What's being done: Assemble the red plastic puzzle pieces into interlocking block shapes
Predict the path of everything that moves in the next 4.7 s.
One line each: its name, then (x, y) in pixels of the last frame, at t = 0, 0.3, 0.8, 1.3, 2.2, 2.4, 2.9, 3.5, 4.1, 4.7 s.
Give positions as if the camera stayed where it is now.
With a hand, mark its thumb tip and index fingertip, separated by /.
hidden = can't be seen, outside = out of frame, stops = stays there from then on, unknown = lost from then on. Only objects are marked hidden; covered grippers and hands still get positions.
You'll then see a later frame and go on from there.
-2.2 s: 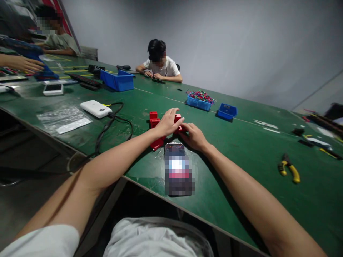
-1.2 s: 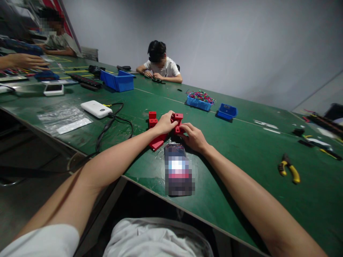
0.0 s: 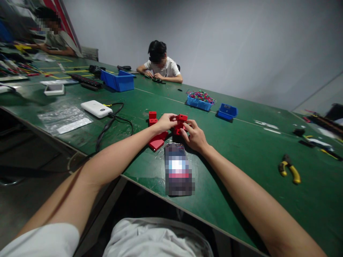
left hand: (183, 123)/(181, 119) (181, 123)/(181, 117) (179, 122)/(178, 115) (180, 121)/(178, 112) (184, 123)/(180, 121) (184, 128)/(180, 125) (183, 132)/(177, 128) (185, 127)/(183, 129) (181, 125)/(182, 128) (183, 128)/(183, 128)
right hand: (181, 131)/(180, 125) (184, 128)/(182, 123) (177, 134)/(180, 127) (183, 132)/(183, 124) (187, 126)/(185, 121) (189, 126)/(183, 121) (184, 128)/(186, 118) (188, 124)/(192, 112) (184, 126)/(179, 124) (185, 125)/(180, 128)

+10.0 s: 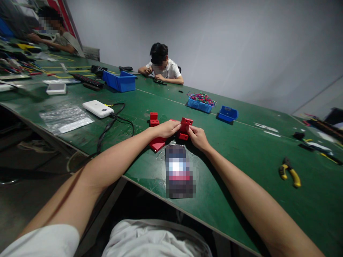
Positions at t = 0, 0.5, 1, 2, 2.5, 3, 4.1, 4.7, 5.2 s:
red notched puzzle block: (185, 128) (184, 129) (184, 129) (183, 121) (182, 126) stops
flat red puzzle piece: hidden hidden hidden hidden (188, 130) (191, 129) stops
left hand: (182, 127)/(182, 130) (182, 127)/(183, 130) (183, 129)/(186, 129) (182, 121)/(181, 121) (181, 128)/(181, 126) stops
right hand: (186, 128)/(181, 130) (187, 128)/(182, 133) (185, 129)/(180, 128) (190, 125)/(188, 123) (185, 133)/(183, 127) (195, 123)/(192, 126) (198, 122)/(198, 124) (197, 124)/(195, 125) (196, 120)/(195, 126)

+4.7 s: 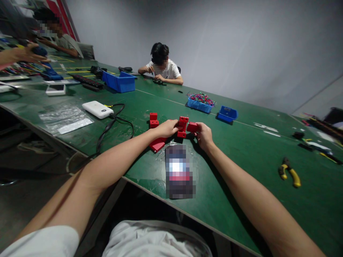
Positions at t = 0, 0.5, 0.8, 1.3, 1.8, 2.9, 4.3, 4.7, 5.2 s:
right hand: (197, 124)/(195, 125) (196, 120)/(195, 127) (196, 120)/(194, 127) (195, 121)/(194, 127) (195, 121)/(193, 126) (194, 121)/(193, 127) (193, 123)/(193, 124) (188, 126)/(192, 119) (188, 128)/(192, 119)

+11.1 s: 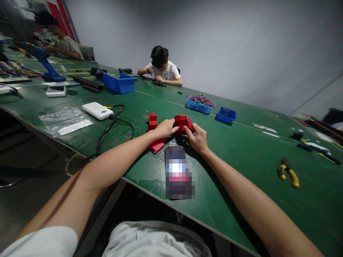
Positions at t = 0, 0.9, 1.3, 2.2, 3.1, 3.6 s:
right hand: (186, 128)/(188, 133) (185, 129)/(184, 129) (186, 129)/(184, 132) (186, 130)/(188, 136) (188, 128)/(185, 129) (188, 126)/(184, 125)

